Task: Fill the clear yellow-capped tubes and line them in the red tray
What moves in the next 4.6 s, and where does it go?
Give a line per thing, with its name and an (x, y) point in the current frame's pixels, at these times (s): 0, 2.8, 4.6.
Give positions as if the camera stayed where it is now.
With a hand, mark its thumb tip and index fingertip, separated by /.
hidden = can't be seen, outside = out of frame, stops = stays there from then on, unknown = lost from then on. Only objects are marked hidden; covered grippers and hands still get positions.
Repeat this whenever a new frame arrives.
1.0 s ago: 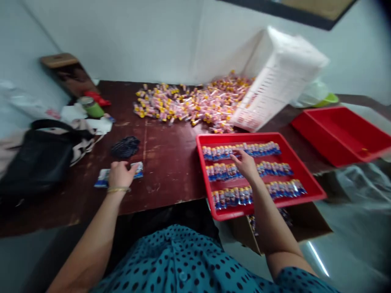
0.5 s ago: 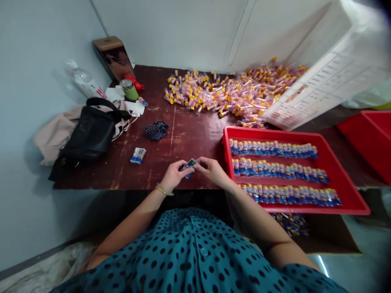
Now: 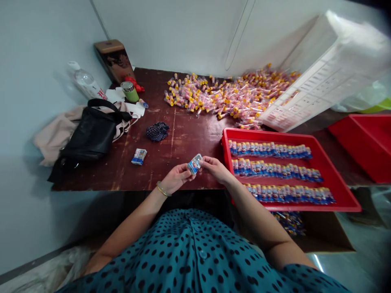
stack of blue label sleeves: (195, 164) (177, 166) (201, 158)
left hand: (189, 171)/(191, 172) (186, 166)/(184, 164) (206, 161)/(199, 161)
right hand: (201, 160)/(201, 164) (196, 182)/(197, 167) unknown

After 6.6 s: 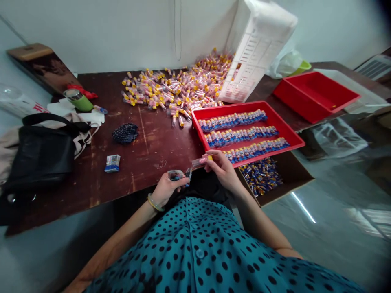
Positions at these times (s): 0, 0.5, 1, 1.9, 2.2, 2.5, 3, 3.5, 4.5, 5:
stack of blue label sleeves: (176, 176) (175, 172) (177, 174) (184, 182) (191, 180) (194, 180) (195, 162) (193, 139) (157, 137) (151, 137)
clear yellow-capped tube: (202, 161) (195, 159) (206, 152) (202, 175) (202, 183) (205, 183) (206, 166) (268, 115) hidden hidden
clear yellow-capped tube: (181, 121) (181, 121) (181, 121) (181, 121) (181, 121) (181, 121) (181, 121) (181, 121) (177, 122) (168, 121)
left hand: (191, 179)/(185, 182) (190, 178)/(184, 177) (190, 177)/(187, 179) (198, 187)/(195, 187) (202, 182)/(203, 180) (206, 182)/(206, 178) (208, 161)/(206, 162) (202, 140)/(200, 142) (164, 134)/(166, 136) (158, 133)/(159, 137)
right hand: (208, 160)/(205, 154) (203, 152)/(197, 148) (213, 144)/(207, 141) (207, 167)/(206, 168) (204, 177)/(204, 175) (205, 183)/(205, 177) (211, 160)/(209, 159) (262, 109)/(261, 109) (177, 126)/(174, 123) (167, 122)/(168, 119)

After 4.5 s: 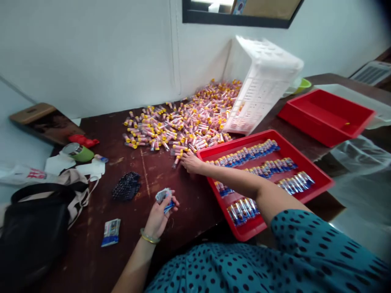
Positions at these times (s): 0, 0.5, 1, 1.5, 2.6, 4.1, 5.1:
stack of blue label sleeves: (164, 199) (157, 197) (177, 196) (190, 201) (211, 200) (221, 193) (221, 200)
clear yellow-capped tube: (184, 162) (174, 163) (197, 188) (212, 183) (218, 202) (241, 182) (240, 187)
left hand: (173, 196)/(174, 193) (165, 193)/(166, 194) (188, 194)/(187, 192) (203, 205)/(198, 203) (223, 202)/(221, 197) (238, 197)/(231, 195) (237, 208)/(229, 205)
right hand: (185, 170)/(181, 166) (173, 166)/(174, 162) (192, 191)/(193, 192) (218, 180)/(214, 175) (222, 205)/(220, 197) (250, 186)/(245, 185) (252, 178)/(247, 174)

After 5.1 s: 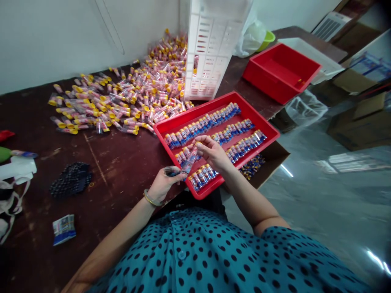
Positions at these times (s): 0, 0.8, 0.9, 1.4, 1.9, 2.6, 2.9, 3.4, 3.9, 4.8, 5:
stack of blue label sleeves: (173, 173) (180, 172) (181, 172) (183, 171) (179, 170) (173, 173) (168, 174) (148, 180) (118, 189) (129, 186) (129, 188)
clear yellow-capped tube: (192, 156) (192, 169) (193, 169) (194, 169) (191, 167) (221, 139) (223, 140) hidden hidden hidden hidden
clear yellow-capped tube: hidden hidden hidden hidden hidden hidden hidden hidden (126, 130) (146, 172) (146, 164)
left hand: (188, 176)/(183, 175) (193, 174)/(192, 169) (194, 174)/(194, 169) (195, 173)/(194, 168) (192, 171)/(190, 167) (183, 168)/(185, 166) (177, 169)/(180, 167) (157, 173)/(161, 175) (126, 182)/(129, 180) (141, 184)/(142, 180) (144, 186)/(141, 185)
right hand: (197, 144)/(197, 141) (192, 170)/(195, 166) (193, 168)/(196, 164) (194, 166)/(196, 161) (186, 184)/(195, 150) (220, 141)/(222, 132) (221, 139)/(225, 131) (175, 120)/(174, 117) (129, 132)/(127, 130) (141, 176)/(145, 176) (149, 159)/(148, 156)

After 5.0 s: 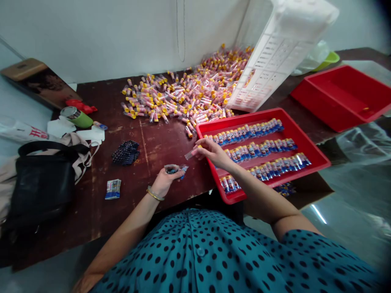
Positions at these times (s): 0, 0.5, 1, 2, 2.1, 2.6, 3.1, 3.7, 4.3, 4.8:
stack of blue label sleeves: (172, 170) (180, 168) (182, 170) (205, 169) (207, 168) (209, 164) (192, 167) (163, 166) (181, 168) (189, 168)
clear yellow-capped tube: (192, 153) (199, 160) (207, 154) (214, 171) (216, 170) (220, 166) (255, 143) hidden hidden hidden
clear yellow-capped tube: (189, 131) (189, 131) (189, 131) (189, 131) (189, 131) (189, 131) (189, 131) (184, 138) (201, 159) (214, 155)
left hand: (185, 172)/(180, 170) (192, 171)/(190, 169) (195, 178)/(188, 176) (218, 172)/(215, 170) (219, 172)/(217, 171) (219, 167)/(217, 167) (202, 165)/(201, 165) (174, 161)/(174, 163) (193, 169)/(190, 169) (203, 175)/(197, 171)
right hand: (197, 149)/(195, 147) (196, 163)/(196, 163) (215, 148)/(214, 145) (216, 170)/(214, 167) (217, 169)/(216, 167) (225, 163)/(222, 158) (254, 134)/(255, 130) (181, 141)/(180, 142) (197, 162)/(197, 163) (222, 149)/(218, 145)

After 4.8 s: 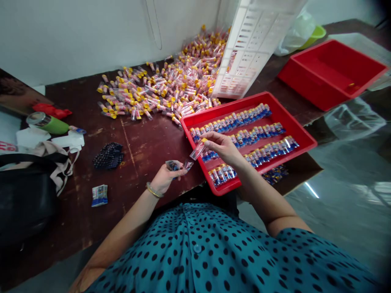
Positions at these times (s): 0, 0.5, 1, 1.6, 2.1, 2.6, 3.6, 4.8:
stack of blue label sleeves: (173, 166) (189, 166) (201, 166) (204, 158) (190, 160) (166, 158) (173, 166) (185, 167)
clear yellow-capped tube: (198, 150) (200, 166) (208, 168) (210, 161) (243, 128) hidden hidden hidden
clear yellow-capped tube: (176, 121) (176, 121) (176, 121) (176, 121) (176, 121) (180, 128) (194, 147) (206, 158)
left hand: (188, 172)/(183, 168) (200, 165)/(199, 165) (212, 166)/(211, 165) (215, 159)/(212, 158) (199, 156)/(198, 157) (172, 152)/(175, 154) (188, 168)/(183, 167) (199, 176)/(192, 173)
right hand: (203, 143)/(200, 139) (202, 157)/(202, 159) (212, 165)/(212, 160) (222, 151)/(221, 147) (242, 122)/(244, 115) unknown

